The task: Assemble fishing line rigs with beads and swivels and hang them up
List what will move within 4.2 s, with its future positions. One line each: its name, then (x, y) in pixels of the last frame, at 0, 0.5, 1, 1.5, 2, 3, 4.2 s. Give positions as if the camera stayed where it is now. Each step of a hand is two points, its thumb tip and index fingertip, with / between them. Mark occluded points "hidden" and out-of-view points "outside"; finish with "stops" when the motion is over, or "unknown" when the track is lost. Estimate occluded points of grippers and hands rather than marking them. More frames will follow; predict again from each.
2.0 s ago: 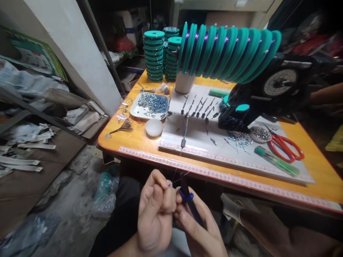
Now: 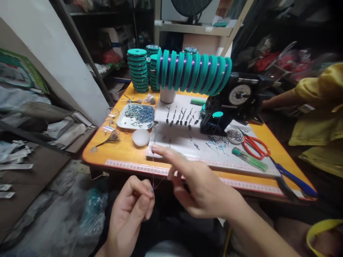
red-handled scissors: (255, 146) (255, 146) (255, 146) (255, 146) (252, 142) (181, 218) (258, 146)
pink-handled needle tool: hidden hidden hidden hidden (145, 212) (157, 215) (140, 187)
fishing line rig with sinker: (153, 150) (162, 157) (167, 150) (149, 151) (153, 145) (168, 146) (159, 139)
left hand: (142, 193)/(146, 202) (159, 161)/(160, 161) (149, 129)/(155, 157) (144, 157)/(144, 162) (143, 188)/(134, 185) (159, 183)/(163, 187) (153, 181)/(155, 173)
right hand: (181, 183)/(166, 150) (159, 147)/(163, 109) (173, 130)/(169, 135) (163, 137)/(153, 120) (254, 145)/(254, 139) (179, 211)/(173, 194) (263, 146)/(259, 142)

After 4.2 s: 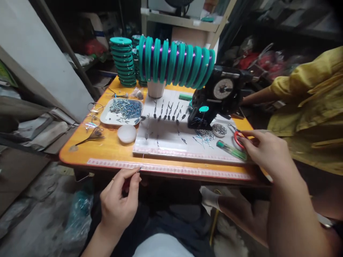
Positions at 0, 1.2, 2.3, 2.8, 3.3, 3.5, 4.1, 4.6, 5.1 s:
pink-handled needle tool: (126, 186) (123, 152) (114, 149) stops
fishing line rig with sinker: (146, 136) (154, 134) (122, 143) stops
left hand: (139, 178)/(141, 170) (133, 155)/(132, 138) (119, 173)/(130, 173) (124, 171)/(133, 172) (125, 171)/(134, 173) (125, 171)/(134, 173) (142, 173)/(147, 177) (156, 197)/(160, 181) (148, 184)/(153, 185)
right hand: (243, 138)/(240, 135) (155, 97)/(152, 117) (179, 164)/(169, 161) (178, 161)/(172, 163) (159, 125)/(159, 121) (157, 123)/(155, 118) (178, 194)/(176, 199) (165, 199)/(156, 202) (175, 172)/(170, 162)

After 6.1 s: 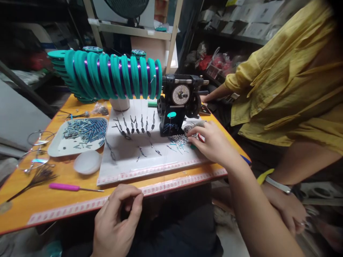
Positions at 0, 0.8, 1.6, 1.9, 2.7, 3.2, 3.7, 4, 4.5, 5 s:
green lighter: (203, 151) (203, 151) (203, 151) (203, 151) (210, 193) (184, 206) (182, 204) stops
fishing line with blue sleeve: hidden (172, 181) (160, 207) (163, 207) (179, 201) stops
left hand: (137, 196)/(139, 197) (147, 196)/(149, 186) (154, 206)/(156, 211) (154, 209)/(157, 213) (172, 205)/(177, 205) (172, 206)/(178, 207) (172, 205)/(178, 206) (172, 205)/(179, 206) (171, 205)/(179, 209) (172, 205)/(179, 209)
right hand: (190, 137)/(188, 138) (182, 176)/(174, 174) (164, 206)/(162, 206) (194, 176)/(191, 169) (212, 189)/(200, 188) (188, 189)/(183, 215) (181, 191)/(180, 214) stops

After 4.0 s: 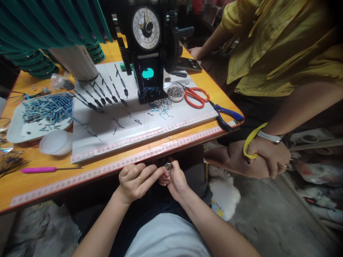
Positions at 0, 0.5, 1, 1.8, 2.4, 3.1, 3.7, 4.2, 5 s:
green lighter: (169, 168) (169, 167) (169, 167) (181, 112) stops
fishing line with blue sleeve: (166, 166) (166, 166) (166, 166) (116, 187) (69, 203) (90, 194) (99, 198) (127, 171) (128, 173)
left hand: (157, 170)/(163, 169) (158, 170)/(164, 172) (158, 170)/(164, 172) (109, 190)/(105, 195) (74, 202)/(88, 195) (84, 190)/(95, 196) (121, 186)/(122, 182) (126, 174)/(124, 177) (129, 176)/(122, 175)
right hand: (168, 156)/(169, 176) (167, 157)/(169, 175) (168, 156)/(168, 176) (177, 110)/(180, 101) (70, 207)/(49, 207) (92, 202)/(78, 188) (110, 202)/(79, 217) (127, 172)/(130, 166) (125, 169)/(129, 170)

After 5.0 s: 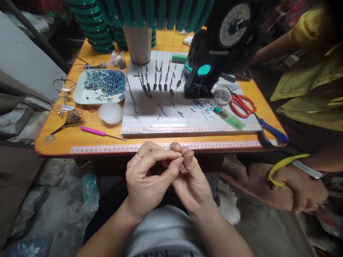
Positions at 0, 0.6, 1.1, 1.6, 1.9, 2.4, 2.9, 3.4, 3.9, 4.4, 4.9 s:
pink-handled needle tool: (99, 133) (99, 133) (99, 133) (99, 133) (99, 133) (99, 133) (99, 133) (99, 133) (92, 132) (81, 109) (193, 135)
fishing line with blue sleeve: (183, 156) (180, 156) (166, 151) (161, 155) (160, 155) (165, 153) (161, 154) (163, 151) (159, 147) (154, 142) (150, 138)
left hand: (178, 159)/(180, 156) (175, 160)/(179, 157) (163, 156)/(165, 152) (159, 157)/(161, 156) (159, 159)/(158, 157) (157, 156)/(159, 155) (157, 156)/(159, 156) (160, 157)/(166, 153) (152, 152)/(158, 148) unknown
right hand: (189, 152)/(182, 153) (182, 152)/(178, 154) (172, 153)/(173, 154) (159, 158)/(162, 156) (161, 157)/(162, 154) (162, 157)/(163, 146) (163, 156)/(161, 154) (163, 156)/(161, 155) (109, 130)/(109, 138) (87, 127)/(84, 130) (165, 137)/(171, 134)

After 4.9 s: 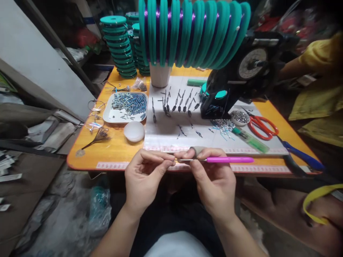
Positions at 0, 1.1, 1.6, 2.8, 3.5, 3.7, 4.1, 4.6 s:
pink-handled needle tool: (221, 160) (222, 171) (220, 164) (223, 173) (225, 166) (222, 167) (220, 167) (263, 152)
left hand: (170, 160)/(162, 164) (169, 161)/(162, 165) (166, 161)/(159, 164) (166, 162)/(158, 164) (166, 161)/(156, 162) (165, 161)/(156, 162) (164, 161)/(156, 161) (168, 162)/(160, 164)
right hand: (192, 160)/(199, 159) (185, 166)/(191, 164) (187, 163)/(195, 162) (184, 167)/(191, 166) (189, 164)/(197, 165) (186, 163)/(194, 167) (184, 163)/(191, 166) (202, 153)/(211, 151)

